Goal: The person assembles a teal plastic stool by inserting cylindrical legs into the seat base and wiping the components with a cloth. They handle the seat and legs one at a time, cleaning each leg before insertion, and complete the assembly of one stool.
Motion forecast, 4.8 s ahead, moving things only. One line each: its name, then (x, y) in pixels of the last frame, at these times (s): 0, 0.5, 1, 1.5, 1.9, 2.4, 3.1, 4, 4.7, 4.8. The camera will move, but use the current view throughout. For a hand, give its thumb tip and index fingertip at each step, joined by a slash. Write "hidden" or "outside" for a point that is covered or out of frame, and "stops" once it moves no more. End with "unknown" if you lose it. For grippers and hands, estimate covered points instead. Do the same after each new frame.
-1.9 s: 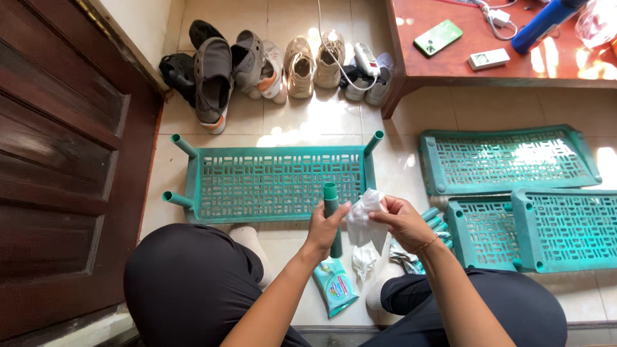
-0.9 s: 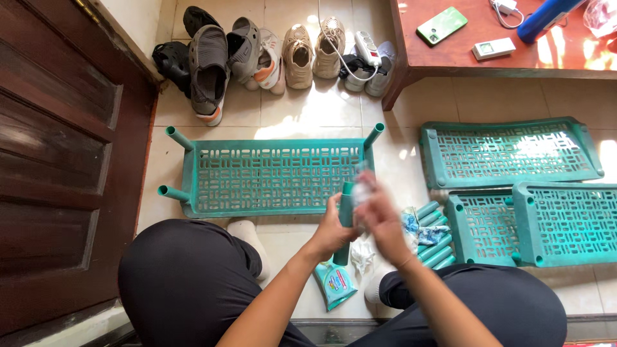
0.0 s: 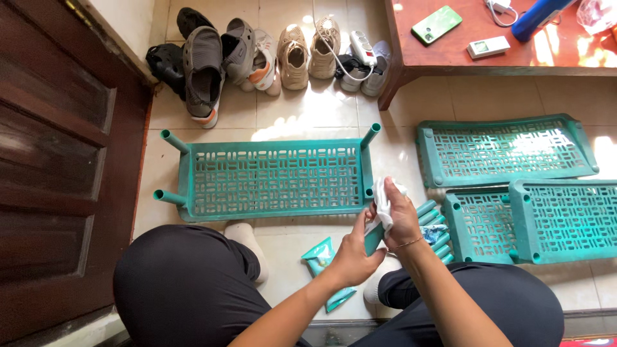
teal plastic tube leg: (376, 231) (379, 246) (364, 241) (375, 232) (357, 225) (369, 228) (351, 206) (326, 237) (319, 230) (320, 226)
white wet wipe: (384, 202) (390, 214) (365, 212) (379, 225) (352, 220) (364, 222) (346, 236) (350, 276) (356, 270) (357, 273)
left hand: (386, 247)/(368, 204) (389, 266)/(387, 255) (370, 254)/(340, 210) (366, 243)/(377, 255) (324, 214)/(357, 225) (347, 222)/(366, 227) (319, 197)/(323, 190) (325, 208)/(334, 184) (305, 191)/(307, 174) (301, 184)/(310, 170)
right hand: (392, 181)/(381, 193) (393, 184)/(391, 196) (366, 199)/(361, 203) (381, 201)/(375, 207) (344, 216)/(340, 225) (370, 193)/(365, 201) (336, 224)/(334, 218) (325, 274)/(326, 274) (335, 267)/(324, 259) (337, 264)/(325, 254)

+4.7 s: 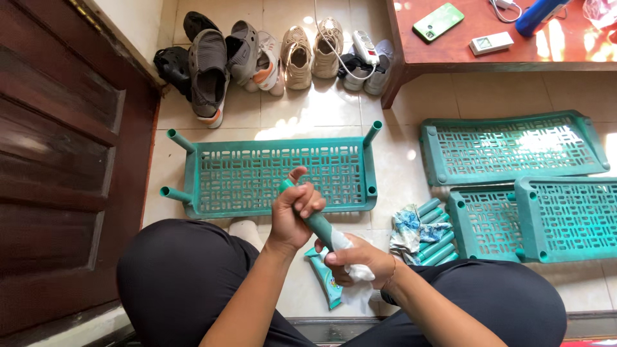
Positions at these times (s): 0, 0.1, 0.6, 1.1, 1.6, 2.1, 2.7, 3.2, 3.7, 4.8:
teal plastic tube leg: (317, 224) (318, 219) (327, 193) (362, 218) (386, 234) (408, 248) (459, 259) (435, 232) (436, 237) (367, 213)
white wet wipe: (353, 262) (354, 267) (352, 231) (366, 225) (415, 213) (515, 221) (584, 265) (528, 249) (511, 253) (415, 258)
left hand: (304, 185)/(305, 169) (299, 179)/(308, 166) (332, 197)/(339, 196) (353, 242)/(334, 208) (390, 245)/(393, 231) (399, 255)/(414, 240) (456, 255)/(468, 261) (418, 221)/(434, 244) (414, 231)/(426, 210) (370, 201)/(384, 203)
right hand: (332, 259)/(322, 252) (334, 255)/(324, 247) (343, 223)/(344, 215) (355, 218)/(362, 198) (405, 177)/(399, 172) (508, 174)/(484, 160) (497, 180)/(477, 166) (485, 191)/(437, 172) (451, 184)/(435, 185) (364, 251)/(361, 241)

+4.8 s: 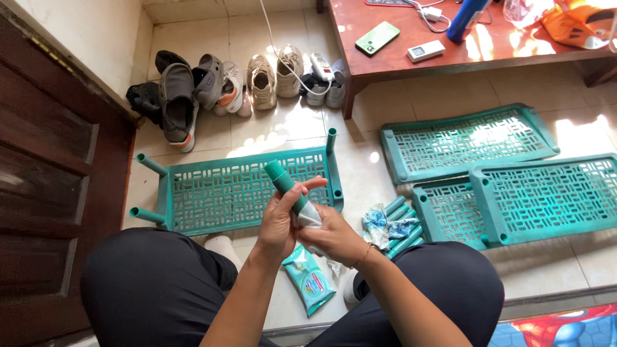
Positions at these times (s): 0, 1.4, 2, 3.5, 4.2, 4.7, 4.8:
teal plastic tube leg: (296, 198) (278, 194) (294, 204) (330, 201) (334, 190) (332, 186) (330, 181)
white wet wipe: (309, 218) (333, 214) (292, 273) stops
teal lattice seat base with legs: (249, 191) (249, 191) (249, 191) (250, 189) (239, 202) (227, 192) (226, 186)
left hand: (295, 186)/(310, 187) (272, 183)/(278, 184) (290, 193)/(291, 198) (313, 169)/(300, 146) (316, 178)/(311, 161) (301, 163)/(300, 143) (294, 153)/(293, 134)
right hand: (297, 232)/(297, 224) (342, 223)/(342, 219) (322, 257)/(318, 237) (328, 203)/(336, 200) (335, 194)/(343, 191) (334, 190)/(340, 187) (333, 187)/(338, 183)

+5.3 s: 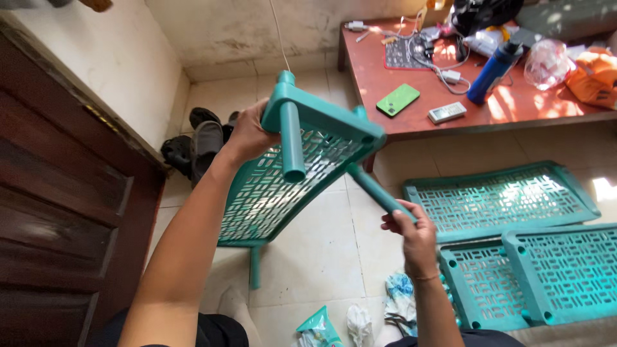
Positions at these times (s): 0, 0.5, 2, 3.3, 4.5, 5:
teal plastic tube leg: (383, 197) (410, 199) (389, 183) (386, 186) (370, 187) (377, 192)
teal lattice seat base with legs: (294, 173) (306, 164) (289, 184) (287, 196) (280, 199) (280, 198)
left hand: (291, 138)/(286, 108) (285, 162)/(262, 157) (284, 240)/(246, 211) (321, 166)/(314, 125) stops
right hand: (398, 212)/(394, 204) (414, 227)/(420, 207) (392, 203)/(402, 179) (393, 209)/(394, 179) (380, 204)/(373, 187) (377, 212)/(381, 184)

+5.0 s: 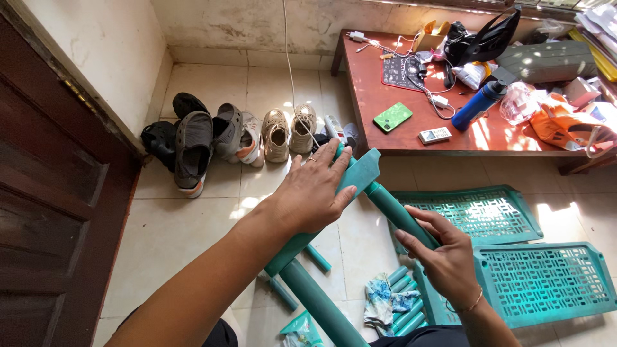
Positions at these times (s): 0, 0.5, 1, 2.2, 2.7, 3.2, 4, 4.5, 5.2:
teal plastic tube leg: (401, 217) (400, 211) (398, 212) (398, 210) (405, 220) (400, 207) (407, 214) (411, 225) (406, 216)
left hand: (353, 191)/(344, 147) (357, 189)/(348, 147) (359, 191)/(349, 147) (362, 192)/(350, 148) (360, 193)/(350, 150) (364, 190)/(351, 148) (365, 194)/(353, 151) (367, 193)/(357, 150) (362, 191)/(353, 149)
right hand: (401, 236)/(405, 209) (405, 237)/(423, 203) (400, 230)/(408, 206) (392, 222)/(413, 219) (395, 213)/(394, 226) (400, 204)/(411, 197) (385, 216)/(395, 218) (404, 202)/(391, 217) (399, 227)/(411, 222)

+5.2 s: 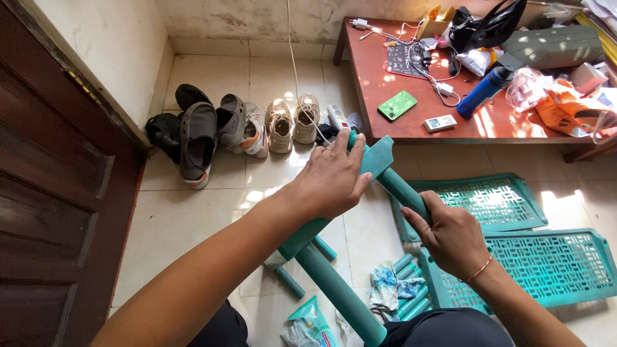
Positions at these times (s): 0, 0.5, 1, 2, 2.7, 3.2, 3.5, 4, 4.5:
teal plastic tube leg: (411, 200) (410, 203) (406, 194) (401, 210) (409, 146) (412, 204) (401, 213) (386, 223) (372, 231)
teal lattice seat base with legs: (332, 204) (329, 207) (315, 203) (311, 197) (330, 155) (307, 205) (305, 212) (289, 214) (279, 212)
left hand: (367, 176)/(358, 134) (366, 176)/(356, 134) (371, 154)/(360, 105) (216, 176)/(218, 150) (236, 178)/(238, 172) (289, 197)/(284, 192) (300, 202)/(294, 198) (308, 227)/(301, 222) (301, 228)/(294, 224)
right hand: (404, 211)/(416, 207) (405, 213)/(415, 216) (401, 175)/(398, 118) (368, 158)/(363, 142) (409, 136)/(424, 132) (390, 210)/(395, 212) (382, 217)/(386, 220) (363, 225)/(375, 236) (353, 234)/(363, 239)

